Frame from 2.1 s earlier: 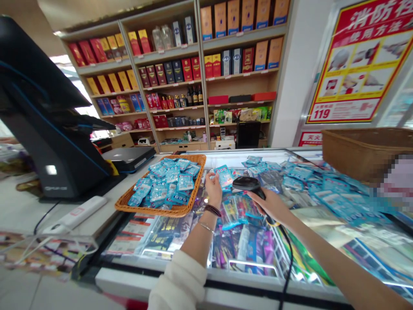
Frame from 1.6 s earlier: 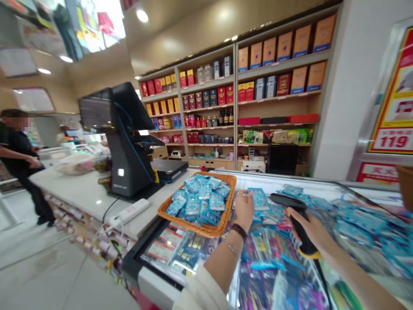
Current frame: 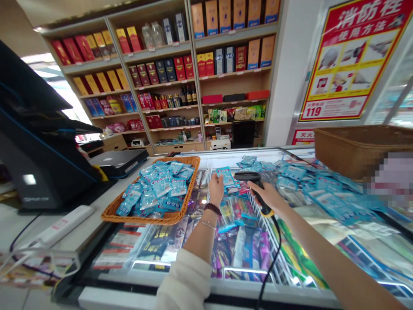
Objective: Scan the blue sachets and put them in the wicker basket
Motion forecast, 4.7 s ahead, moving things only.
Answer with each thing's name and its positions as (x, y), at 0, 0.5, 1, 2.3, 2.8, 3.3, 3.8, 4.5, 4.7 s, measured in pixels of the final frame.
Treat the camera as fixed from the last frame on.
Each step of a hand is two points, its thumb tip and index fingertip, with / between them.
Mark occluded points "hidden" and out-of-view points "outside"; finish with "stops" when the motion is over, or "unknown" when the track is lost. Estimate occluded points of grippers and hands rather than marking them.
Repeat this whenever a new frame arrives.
black handheld barcode scanner: (254, 184) (251, 187) (251, 186) (291, 176) (291, 179) (289, 176) (275, 182) (262, 183) (260, 184)
small bunch of blue sachets: (253, 164) (253, 164) (253, 164) (253, 164) (252, 163) (251, 162) (237, 181) (234, 185) (234, 185)
left hand: (221, 174)/(220, 180) (220, 174)/(220, 179) (221, 175)/(221, 179) (250, 178)/(245, 167) (260, 164)/(256, 158) (258, 165)/(254, 163) (236, 181)/(230, 176) (223, 187)/(223, 188) (217, 182)/(217, 181)
right hand: (246, 182)/(253, 191) (243, 185)/(252, 197) (243, 184)/(252, 195) (283, 169)/(282, 175) (285, 169)/(283, 176) (282, 169)/(280, 177) (268, 175)/(269, 183) (253, 179)/(257, 185) (252, 179)/(256, 186)

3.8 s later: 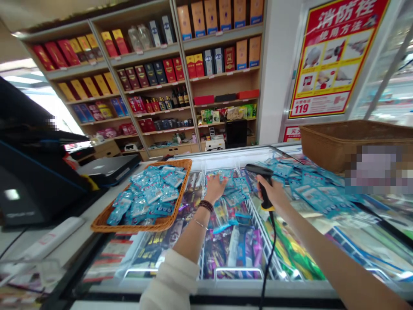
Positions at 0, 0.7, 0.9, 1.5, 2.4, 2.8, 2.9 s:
black handheld barcode scanner: (263, 181) (250, 183) (248, 183) (232, 186) (231, 187) (229, 180) (224, 177)
left hand: (227, 182)/(222, 177) (216, 188)/(216, 190) (209, 184)/(209, 182) (212, 181)/(208, 179) stops
right hand: (256, 175)/(258, 182) (242, 179)/(247, 185) (241, 179)/(245, 186) (225, 182)/(231, 191) (223, 185)/(229, 196) (221, 174)/(224, 181) (216, 172)/(219, 178)

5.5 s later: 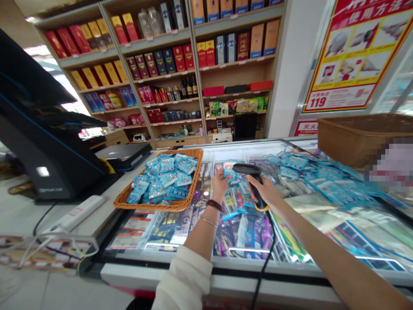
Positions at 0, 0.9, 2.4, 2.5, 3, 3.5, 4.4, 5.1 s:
black handheld barcode scanner: (252, 178) (231, 168) (261, 178) (260, 178) (256, 181) (256, 181) (234, 169) (268, 168)
blue sachet: (230, 170) (191, 162) hidden hidden hidden hidden hidden hidden
blue sachet: hidden hidden (228, 167) (227, 166) (226, 165) (226, 165) (198, 157) hidden
left hand: (232, 175)/(227, 170) (189, 167)/(187, 161) (227, 168)/(225, 168) (226, 167)/(224, 168) (225, 167)/(222, 167) (225, 167)/(223, 167) (198, 161)/(197, 160) (208, 175)/(209, 166)
right hand: (245, 175)/(251, 187) (223, 162)/(227, 170) (254, 174)/(256, 180) (253, 174)/(256, 182) (249, 177)/(253, 187) (249, 178)/(253, 186) (227, 163)/(230, 172) (261, 162)/(261, 167)

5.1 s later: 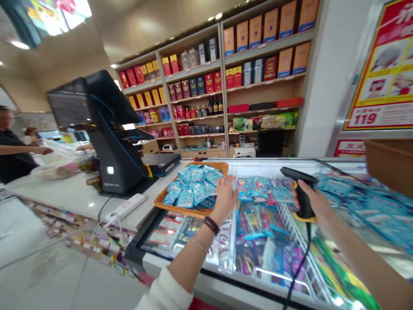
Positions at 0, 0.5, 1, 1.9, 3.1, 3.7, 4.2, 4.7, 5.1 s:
black handheld barcode scanner: (301, 189) (318, 190) (301, 194) (290, 197) (249, 183) (274, 186) (307, 191) (304, 191) (288, 195)
blue sachet: hidden (264, 183) (262, 182) (258, 180) (211, 171) (213, 175) hidden hidden hidden
left hand: (236, 188)/(236, 179) (287, 196)/(273, 186) unknown
right hand: (293, 181)/(293, 186) (310, 182)/(310, 191) (293, 188)/(296, 197) (282, 194)/(291, 208) (242, 178)/(247, 186) (266, 179)/(268, 186) (300, 183)/(300, 191) (297, 184)/(298, 192) (281, 191)/(286, 201)

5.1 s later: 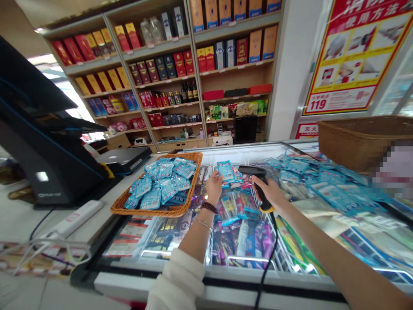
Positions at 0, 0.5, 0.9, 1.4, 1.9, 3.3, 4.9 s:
black handheld barcode scanner: (257, 180) (251, 182) (250, 182) (254, 180) (214, 176) (361, 171) (270, 173)
blue sachet: (225, 171) (223, 168) (223, 168) (228, 172) (175, 162) hidden hidden
handful of blue sachets: hidden hidden hidden hidden hidden (306, 168) (227, 175)
left hand: (222, 175)/(220, 172) (221, 174)/(219, 171) (220, 174)/(219, 171) (226, 175)/(222, 174) (173, 164)/(172, 166) (337, 189)/(344, 170) (217, 174)/(218, 177)
right hand: (250, 176)/(255, 185) (244, 181)/(253, 194) (244, 182)/(253, 194) (246, 179)/(252, 189) (205, 171)/(211, 178) (358, 161)/(349, 170) (264, 168)/(264, 175)

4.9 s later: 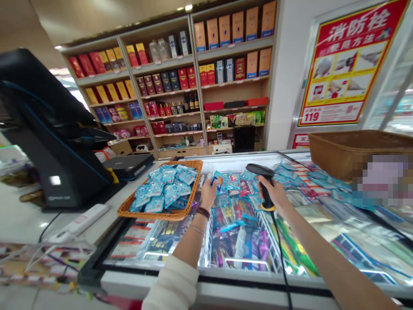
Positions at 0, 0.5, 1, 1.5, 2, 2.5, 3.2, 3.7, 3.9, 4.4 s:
black handheld barcode scanner: (263, 180) (250, 184) (247, 187) (240, 187) (239, 187) (240, 185) (209, 176) (252, 183) (256, 183) (246, 186)
blue sachet: hidden hidden (217, 183) (213, 176) (217, 178) (197, 177) (165, 175) hidden hidden hidden
blue sachet: hidden hidden hidden hidden hidden hidden hidden (222, 193) (222, 193) (221, 180)
right hand: (258, 176)/(259, 182) (245, 181)/(247, 191) (241, 184)/(245, 194) (236, 190)/(244, 200) (235, 192)/(243, 202) (235, 190)/(243, 199) (204, 173)/(209, 182) (245, 178)/(248, 186) (249, 179)/(252, 188) (240, 187)/(246, 198)

